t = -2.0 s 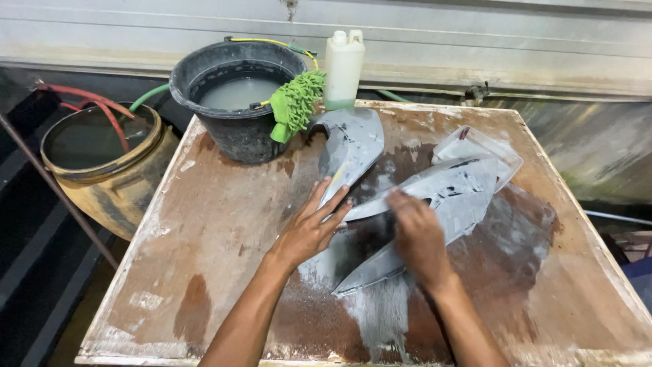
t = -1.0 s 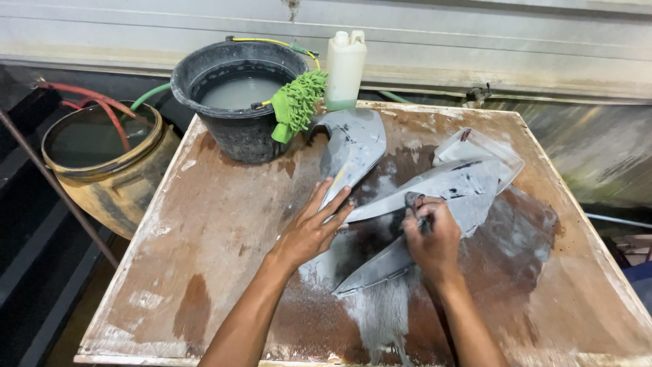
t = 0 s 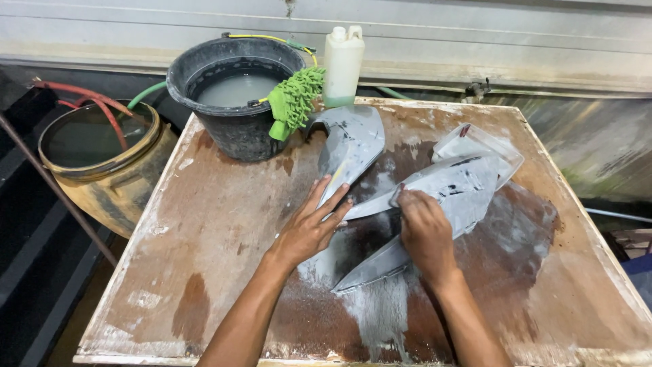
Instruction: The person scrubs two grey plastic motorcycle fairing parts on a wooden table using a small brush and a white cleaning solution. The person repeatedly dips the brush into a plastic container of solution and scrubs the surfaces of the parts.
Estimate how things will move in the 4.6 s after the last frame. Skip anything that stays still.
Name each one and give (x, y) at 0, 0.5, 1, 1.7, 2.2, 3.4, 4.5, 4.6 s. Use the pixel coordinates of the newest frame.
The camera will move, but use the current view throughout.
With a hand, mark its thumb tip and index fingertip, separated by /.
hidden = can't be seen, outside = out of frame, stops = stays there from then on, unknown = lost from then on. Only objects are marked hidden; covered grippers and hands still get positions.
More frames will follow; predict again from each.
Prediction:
small folded sanding pad: (396, 197) (399, 192) (394, 201) (404, 198) (357, 211) (397, 198) (372, 209) (394, 201)
right hand: (405, 209)/(400, 198) (387, 214)/(395, 192) (390, 212)/(393, 205) (403, 212)/(407, 201) (353, 230)/(352, 212) (398, 208)/(398, 197) (372, 221)/(370, 208) (390, 214)/(388, 204)

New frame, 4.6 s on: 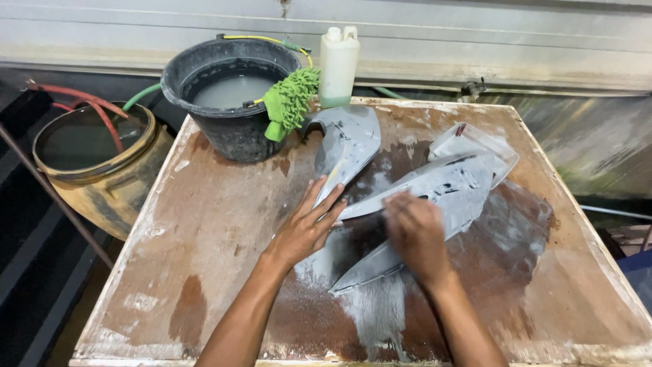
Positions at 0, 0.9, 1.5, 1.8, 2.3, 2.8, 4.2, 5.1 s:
small folded sanding pad: (390, 201) (387, 202) (408, 192) (370, 205) (386, 195) (394, 189) (391, 189) (400, 187)
right hand: (387, 214)/(385, 203) (382, 212)/(379, 202) (404, 201)/(405, 188) (366, 219)/(363, 206) (380, 211)/(375, 202) (393, 198)/(391, 185) (374, 214)/(388, 184) (394, 200)/(394, 183)

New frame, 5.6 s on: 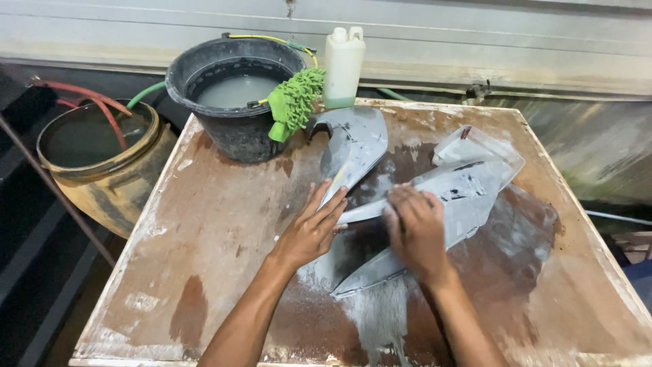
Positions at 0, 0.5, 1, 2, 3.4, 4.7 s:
grey plastic motorcycle fairing: (443, 186) (443, 186) (443, 187) (444, 183) (429, 174) (401, 156)
small folded sanding pad: (393, 196) (382, 200) (376, 202) (407, 190) (393, 189) (369, 171)
left hand: (335, 220)/(347, 201) (335, 220)/(346, 200) (337, 220)/(346, 201) (347, 227)/(347, 187) (337, 201)/(336, 173) (317, 183)/(316, 157)
right hand: (385, 208)/(385, 194) (375, 211)/(369, 200) (370, 216)/(369, 213) (399, 215)/(404, 186) (389, 207)/(388, 186) (370, 191)/(367, 172)

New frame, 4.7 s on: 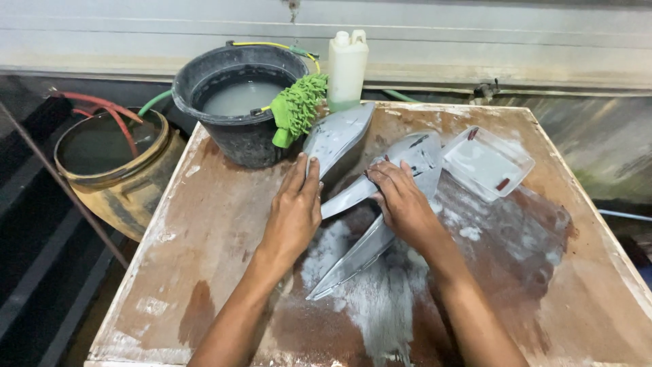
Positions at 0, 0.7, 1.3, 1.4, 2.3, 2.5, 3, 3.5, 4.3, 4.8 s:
grey plastic motorcycle fairing: (403, 158) (417, 170) (428, 175) (428, 176) (432, 182) (434, 185) (432, 188) (435, 190) (430, 187) (428, 186)
small folded sanding pad: (372, 173) (388, 190) (399, 195) (393, 197) (493, 189) (488, 202) (468, 242) (475, 227) (362, 219) (374, 209)
clear plastic container: (485, 163) (485, 163) (485, 163) (485, 163) (517, 171) (516, 186) (509, 230) (506, 235) stops
left hand: (318, 186)/(317, 161) (337, 201)/(338, 178) (345, 203)/(348, 177) (345, 202)/(348, 175) (347, 202)/(350, 178) (346, 203)/(349, 178) (345, 202)/(348, 176) (346, 205)/(349, 179) (340, 212)/(353, 186) (342, 213)/(355, 188)
right hand: (372, 194)/(369, 174) (384, 211)/(384, 191) (397, 215)/(396, 192) (393, 217)/(388, 197) (493, 201)/(498, 191) (490, 213)/(495, 204) (476, 246)/(474, 241) (481, 237)/(479, 235) (366, 248)/(353, 235) (376, 232)/(365, 218)

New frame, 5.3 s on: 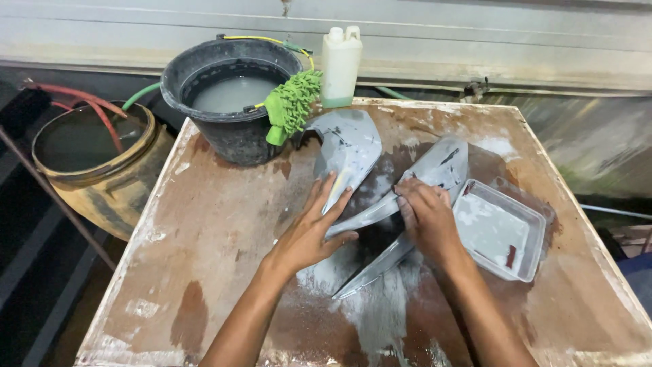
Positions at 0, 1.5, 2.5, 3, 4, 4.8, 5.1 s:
grey plastic motorcycle fairing: (429, 177) (416, 182) (427, 181) (428, 171) (430, 176) stops
small folded sanding pad: (400, 189) (417, 173) (378, 207) (394, 191) (384, 202) (390, 197) (384, 200)
left hand: (352, 236)/(352, 190) (358, 234)/(352, 190) (364, 236)/(353, 184) (363, 231)/(358, 185) (360, 232)/(372, 209) stops
right hand: (400, 200)/(393, 189) (422, 184)/(415, 177) (384, 216)/(379, 212) (394, 200)/(390, 197) (388, 214)/(382, 213) (396, 208)/(388, 206) (390, 212)/(383, 212)

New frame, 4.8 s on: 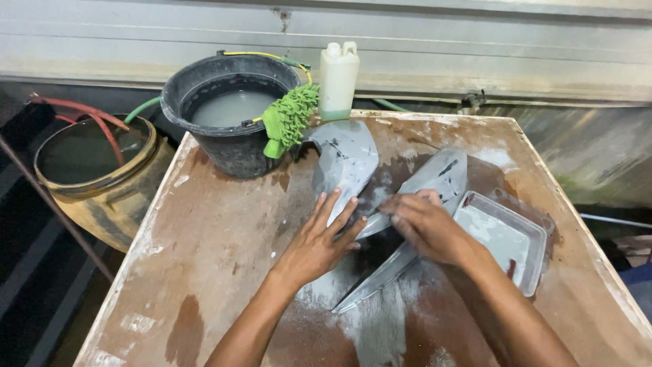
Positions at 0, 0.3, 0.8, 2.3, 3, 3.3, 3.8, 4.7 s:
small folded sanding pad: (387, 207) (380, 210) (386, 206) (408, 190) (401, 195) (380, 211) (386, 210) (406, 194)
right hand: (393, 218)/(385, 216) (387, 223)/(380, 222) (392, 216)/(390, 218) (424, 210)/(415, 207) (400, 206)/(405, 208) (389, 222)/(383, 219) (396, 219)/(388, 215) (409, 205)/(405, 196)

